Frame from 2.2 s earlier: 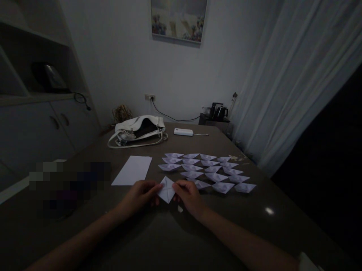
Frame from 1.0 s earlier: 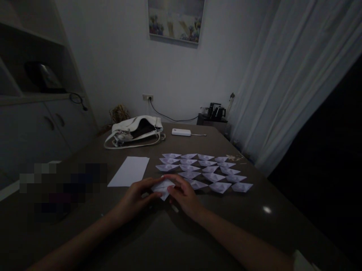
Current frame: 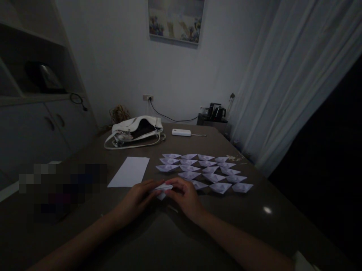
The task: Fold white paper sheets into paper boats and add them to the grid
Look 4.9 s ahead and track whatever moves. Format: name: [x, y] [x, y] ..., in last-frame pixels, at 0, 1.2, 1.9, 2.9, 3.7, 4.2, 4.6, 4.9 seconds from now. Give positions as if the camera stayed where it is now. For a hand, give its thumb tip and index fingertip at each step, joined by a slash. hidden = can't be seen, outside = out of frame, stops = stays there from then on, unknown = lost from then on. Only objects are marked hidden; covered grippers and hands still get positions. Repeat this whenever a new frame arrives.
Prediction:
left hand: [160, 190]/[167, 184] [163, 193]/[163, 202] [163, 192]/[161, 203] [164, 194]/[154, 210] [163, 186]/[161, 205] [164, 189]/[158, 208] [161, 185]/[159, 204] [162, 185]/[155, 204]
right hand: [165, 191]/[165, 184] [170, 185]/[168, 184] [171, 185]/[168, 184] [166, 190]/[163, 192] [159, 198]/[160, 207] [163, 193]/[168, 203] [166, 188]/[169, 197] [167, 187]/[170, 196]

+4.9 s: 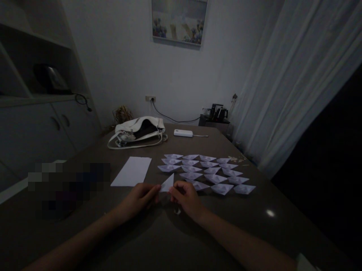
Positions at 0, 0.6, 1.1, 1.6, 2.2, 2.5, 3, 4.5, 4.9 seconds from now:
folded white paper boat: [168, 184] [160, 197] [154, 212] [162, 195] [164, 191] stops
left hand: [163, 185]/[157, 203] [165, 190]/[157, 208] [164, 193]/[151, 209] [165, 188]/[166, 194] [167, 192]/[168, 185] [167, 195]/[168, 188] [167, 195]/[167, 190] [166, 192]/[160, 196] [165, 190]/[161, 199]
right hand: [169, 187]/[171, 196] [163, 201]/[167, 209] [158, 214]/[165, 219] [164, 195]/[170, 205] [166, 190]/[169, 186] [165, 192]/[169, 188] [165, 192]/[167, 188] [165, 193]/[166, 190] [164, 193]/[165, 194]

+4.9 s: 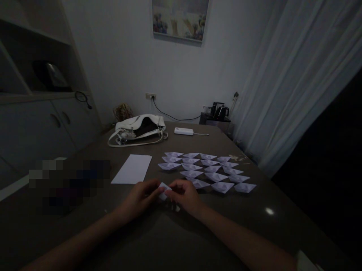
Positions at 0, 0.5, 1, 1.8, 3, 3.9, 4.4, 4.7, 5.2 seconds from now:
folded white paper boat: [164, 190] [165, 189] [167, 194] [163, 190] [163, 192] [164, 195] [167, 180] [167, 179] [164, 185]
left hand: [166, 188]/[162, 196] [166, 189]/[163, 198] [167, 191]/[162, 201] [166, 195]/[162, 205] [164, 190]/[162, 191] [162, 192]/[162, 194] [158, 176]/[157, 179] [157, 175]/[154, 178] [158, 178]/[159, 178]
right hand: [164, 191]/[166, 192] [167, 186]/[171, 192] [164, 191]/[167, 202] [166, 189]/[171, 192] [163, 192]/[165, 193] [168, 192]/[169, 194] [180, 178]/[181, 180] [181, 177]/[181, 180] [177, 183]/[176, 184]

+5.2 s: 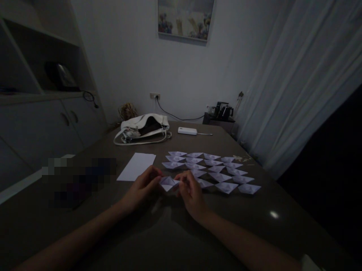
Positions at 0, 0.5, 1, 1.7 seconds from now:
folded white paper boat: [168, 183] [171, 184] [169, 187] [170, 193]
left hand: [163, 176]/[163, 176] [167, 188]/[165, 189] [169, 190]/[165, 191] [171, 191]/[167, 198]
right hand: [180, 181]/[179, 183] [179, 183]/[178, 184] [168, 188]/[169, 192] [171, 184]/[172, 195]

